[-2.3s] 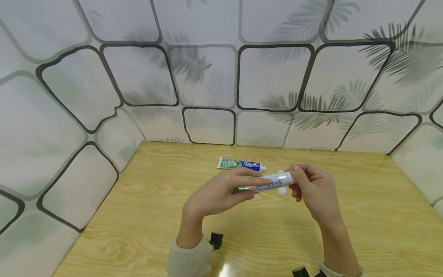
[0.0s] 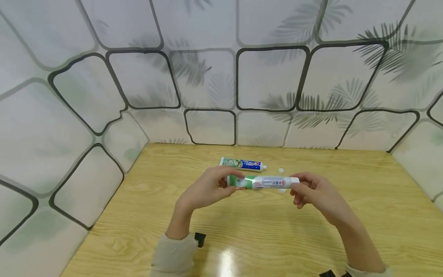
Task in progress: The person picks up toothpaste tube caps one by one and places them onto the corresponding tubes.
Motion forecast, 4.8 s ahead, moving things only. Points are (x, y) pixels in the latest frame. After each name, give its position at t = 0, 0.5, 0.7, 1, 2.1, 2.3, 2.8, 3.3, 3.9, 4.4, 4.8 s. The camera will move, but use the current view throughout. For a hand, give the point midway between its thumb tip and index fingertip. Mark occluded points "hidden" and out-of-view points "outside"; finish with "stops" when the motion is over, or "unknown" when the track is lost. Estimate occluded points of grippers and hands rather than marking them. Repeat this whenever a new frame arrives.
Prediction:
white and green toothpaste tube: (263, 182) (260, 194) (261, 199) (264, 206) (259, 213) stops
left hand: (241, 184) (239, 194) (243, 199) (245, 205) (240, 213) (240, 214) (240, 212) (238, 192) (247, 181) (248, 185) (247, 186)
right hand: (289, 182) (283, 199) (284, 204) (286, 211) (280, 217) (280, 218) (283, 215) (287, 198) (283, 189) stops

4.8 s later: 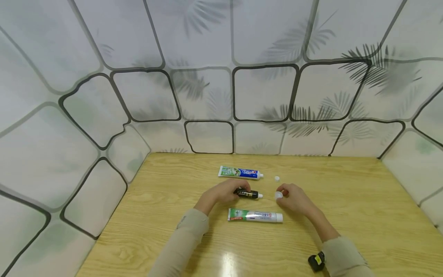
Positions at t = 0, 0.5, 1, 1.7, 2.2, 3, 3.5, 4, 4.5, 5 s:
black toothpaste tube: (240, 192) (242, 187) (244, 186) (245, 184) (246, 186) (249, 192) stops
large white toothpaste cap: (279, 195) (279, 192) (280, 187) (284, 179) (282, 181) (277, 188) (278, 188) (276, 190) stops
left hand: (244, 192) (247, 188) (251, 183) (249, 183) (247, 189) (251, 195) stops
right hand: (277, 197) (276, 194) (277, 187) (281, 178) (280, 182) (277, 190) (276, 191) (274, 193) stops

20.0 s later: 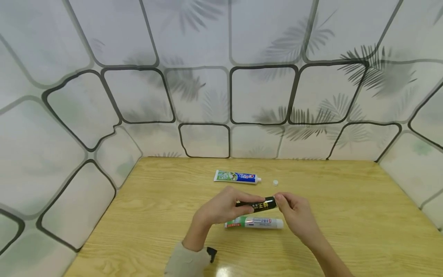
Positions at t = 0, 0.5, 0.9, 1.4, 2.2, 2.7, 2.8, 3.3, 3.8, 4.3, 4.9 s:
left hand: (260, 205) (258, 200) (258, 198) (256, 199) (249, 200) (249, 202) (250, 201) (249, 202) (250, 188) (247, 175) (245, 180)
right hand: (273, 196) (274, 194) (275, 195) (275, 196) (275, 197) (276, 198) (277, 198) (278, 198) (284, 188) (278, 184) (275, 185)

